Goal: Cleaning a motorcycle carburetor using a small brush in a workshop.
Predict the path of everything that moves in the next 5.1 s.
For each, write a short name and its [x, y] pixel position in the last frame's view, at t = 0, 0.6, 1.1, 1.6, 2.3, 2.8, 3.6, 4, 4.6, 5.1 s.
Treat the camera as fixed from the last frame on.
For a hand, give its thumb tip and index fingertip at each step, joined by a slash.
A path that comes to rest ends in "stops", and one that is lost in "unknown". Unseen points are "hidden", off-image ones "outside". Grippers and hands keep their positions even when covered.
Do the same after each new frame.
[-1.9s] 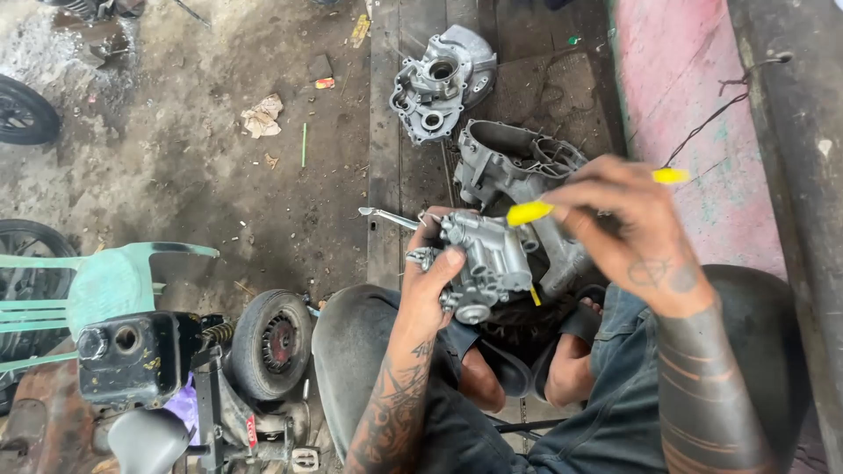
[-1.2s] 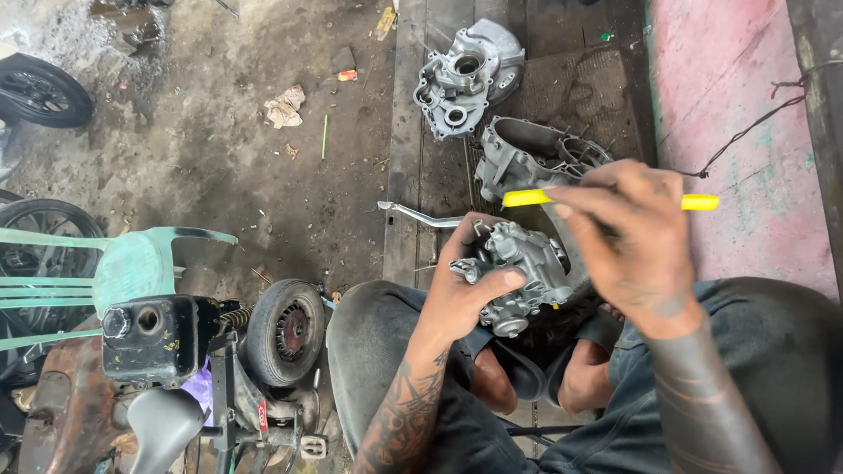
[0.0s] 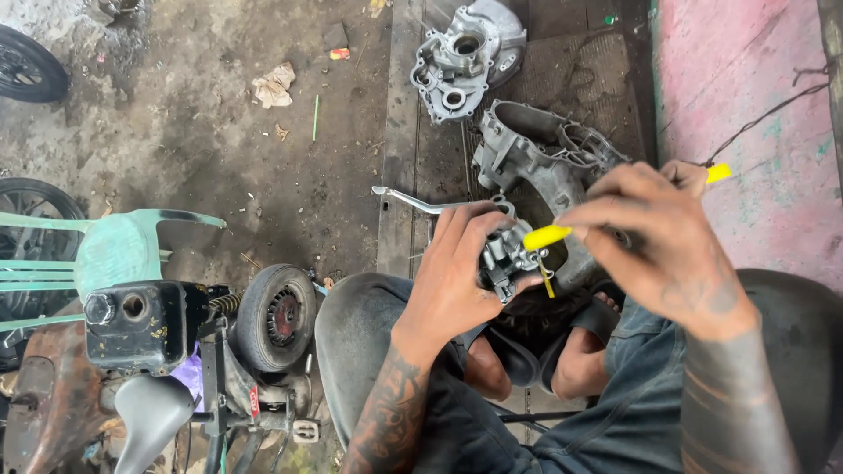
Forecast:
silver metal carburetor: [508, 255] [513, 248] [520, 260] [517, 271] [526, 272] [523, 270] [534, 276] [535, 279] [524, 281] [502, 281]
small yellow brush: [628, 205] [634, 209] [621, 211] [620, 213] [657, 200] [669, 197] [640, 219] [658, 210] [635, 212] [628, 217]
left hand: [543, 281]/[512, 222] [541, 274]/[504, 225] [537, 278]/[505, 245] [542, 318]/[491, 268] [545, 301]/[508, 255] [546, 302]/[508, 257] [544, 301]/[519, 257] [553, 305]/[519, 258] [551, 316]/[499, 266] [535, 332]/[463, 263]
right hand: [584, 236]/[561, 221] [574, 247]/[561, 238] [568, 243]/[546, 247] [579, 244]/[557, 244] [578, 230]/[561, 232] [581, 224]/[572, 227] [571, 251]/[558, 264] [579, 252]/[570, 243] [592, 244]/[567, 244] [588, 240]/[571, 242]

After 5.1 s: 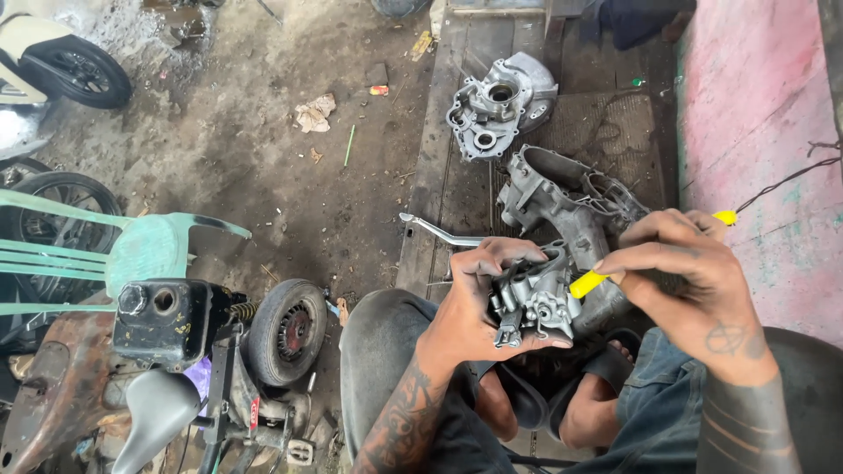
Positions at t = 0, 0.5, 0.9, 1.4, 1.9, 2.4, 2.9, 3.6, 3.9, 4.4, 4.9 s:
silver metal carburetor: [533, 296] [533, 298] [533, 301] [526, 286] [513, 278] [506, 256] [505, 274] [516, 298] [470, 307] [426, 279] [423, 256]
small yellow brush: [653, 252] [638, 255] [641, 244] [630, 259] [656, 247] [642, 270] [592, 270] [655, 244] [687, 252] [591, 226] [573, 194]
left hand: [560, 347]/[499, 276] [558, 349]/[501, 269] [554, 351]/[495, 268] [537, 329]/[480, 252] [489, 279]/[518, 225] [475, 244]/[494, 209] [485, 273]/[503, 225] [494, 307]/[515, 253] [437, 289]/[476, 252] [404, 236]/[434, 248] [407, 240]/[434, 264]
right hand: [613, 270]/[598, 270] [609, 277]/[597, 272] [610, 257]/[598, 251] [601, 272]/[586, 254] [627, 248]/[619, 222] [616, 265]/[605, 246] [577, 274]/[569, 243] [649, 244]/[663, 225] [642, 268]/[625, 258] [508, 309]/[512, 295] [500, 279]/[522, 264]

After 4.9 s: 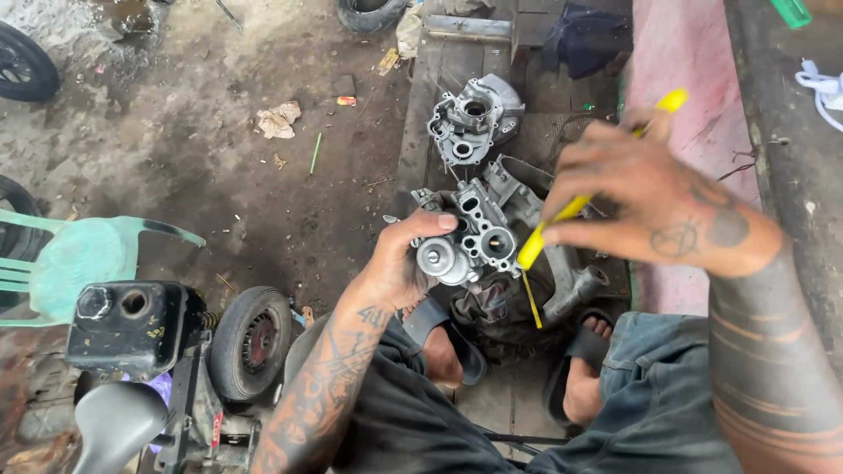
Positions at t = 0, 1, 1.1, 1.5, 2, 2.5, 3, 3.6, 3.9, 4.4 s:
silver metal carburetor: [464, 237] [459, 272] [456, 271] [478, 274] [491, 275] [499, 281] [504, 278] [490, 274] [487, 275] [497, 271]
small yellow brush: [602, 180] [610, 253] [618, 239] [635, 234] [594, 253] [600, 247] [614, 247] [567, 289] [561, 297] [558, 290]
left hand: [452, 223]/[471, 244] [425, 264]/[445, 228] [427, 263]/[445, 231] [450, 273]/[466, 239] [475, 283]/[488, 242] [499, 286]/[504, 250] [504, 311]/[494, 244] [506, 299]/[475, 251] [503, 300]/[472, 249] [509, 294]/[482, 248]
right hand: [543, 247]/[558, 237] [554, 292]/[559, 275] [553, 269]/[568, 251] [584, 252]/[596, 236] [548, 245]/[555, 240] [555, 275]/[548, 249] [563, 276]/[562, 255] [548, 289]/[555, 275] [537, 299]/[549, 304] [539, 286]/[543, 278]

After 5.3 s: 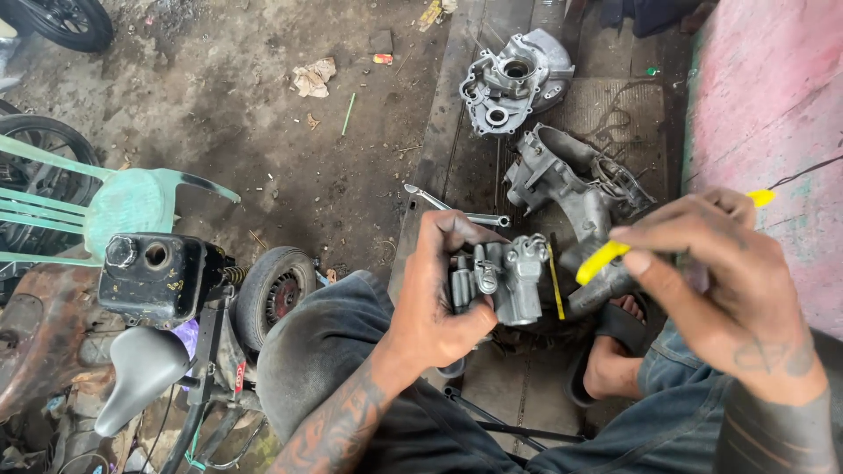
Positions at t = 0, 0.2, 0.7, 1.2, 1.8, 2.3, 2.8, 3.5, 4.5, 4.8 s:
silver metal carburetor: [502, 280] [509, 297] [516, 315] [514, 328] [519, 334] [515, 328] [517, 311] [511, 281] [524, 266] [568, 214]
small yellow brush: [673, 237] [669, 226] [690, 214] [652, 245] [637, 240] [637, 258] [660, 216] [659, 221] [523, 280] [574, 234]
left hand: [485, 306]/[475, 246] [484, 311]/[490, 254] [487, 327]/[499, 266] [480, 336]/[486, 280] [490, 338]/[487, 285] [486, 336]/[486, 284] [513, 349]/[519, 274] [513, 329]/[517, 274] [538, 306]/[540, 302] [539, 296]/[490, 173]
right hand: [627, 263]/[620, 244] [606, 262]/[595, 237] [624, 239]/[614, 235] [616, 284]/[597, 274] [607, 272]/[592, 261] [616, 295]/[606, 291] [636, 232]/[620, 215] [595, 258]/[583, 252] [540, 237]/[509, 238] [621, 200]/[572, 168]

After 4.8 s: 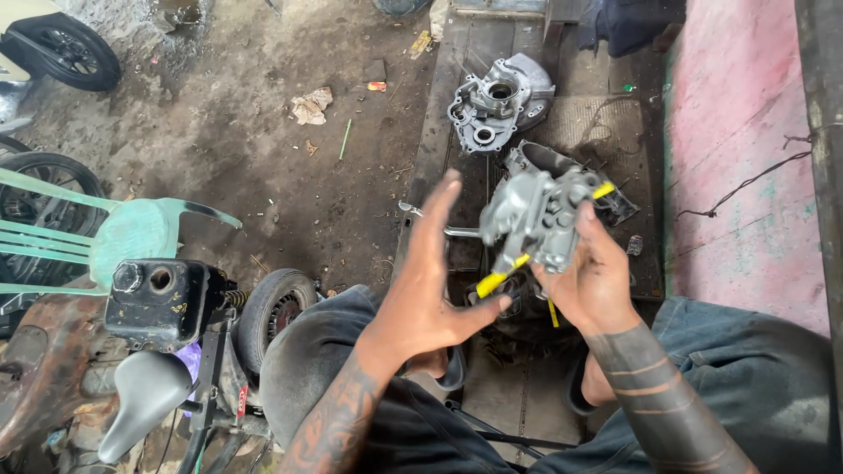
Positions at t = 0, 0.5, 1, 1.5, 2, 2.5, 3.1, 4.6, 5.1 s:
silver metal carburetor: [537, 221] [462, 270] [475, 290] [483, 287] [477, 283] [479, 281] [481, 280] [479, 287] [486, 287]
small yellow brush: [544, 240] [513, 273] [595, 254] [663, 224] [628, 238] [592, 238] [560, 244] [624, 235] [644, 228]
left hand: [509, 295]/[458, 186] [464, 296]/[434, 219] [484, 319]/[455, 246] [486, 307]/[457, 243] [464, 318]/[450, 238] [487, 309]/[453, 240] [482, 309]/[450, 239] [465, 284]/[453, 250] [467, 282]/[458, 254]
right hand: [582, 206]/[539, 180] [545, 262]/[508, 220] [541, 277]/[559, 279] [587, 237]/[594, 230] [537, 247]/[552, 246] [549, 246]/[553, 246] [540, 238]/[536, 243] [536, 290]/[549, 265] [555, 291]/[575, 256]

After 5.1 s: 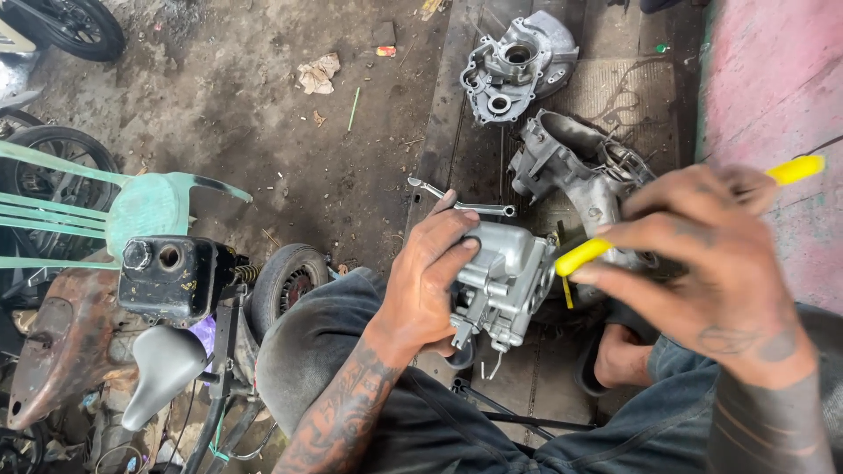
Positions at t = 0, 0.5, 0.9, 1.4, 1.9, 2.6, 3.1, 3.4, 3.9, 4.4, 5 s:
silver metal carburetor: [501, 280] [498, 275] [499, 279] [489, 284] [479, 276] [475, 266] [469, 262] [469, 271] [462, 293] [444, 302] [464, 290]
small yellow brush: [689, 216] [701, 203] [680, 207] [635, 279] [596, 270] [576, 260] [551, 260] [571, 291] [588, 290] [584, 313] [659, 232]
left hand: [480, 274]/[470, 243] [488, 297]/[467, 233] [464, 314]/[468, 236] [481, 312]/[449, 239] [491, 299]/[443, 230] [479, 300]/[435, 230] [485, 284]/[431, 228] [470, 278]/[423, 237] [456, 292]/[412, 253] [433, 292]/[393, 266] [446, 305]/[422, 246]
right hand: [578, 285]/[604, 246] [560, 253]/[599, 242] [574, 276]/[598, 238] [596, 284]/[572, 250] [557, 273]/[545, 243] [543, 262]/[536, 238] [539, 273]/[528, 245] [571, 291]/[557, 263] [580, 302]/[579, 257] [545, 324]/[543, 275] [602, 250]/[586, 226]

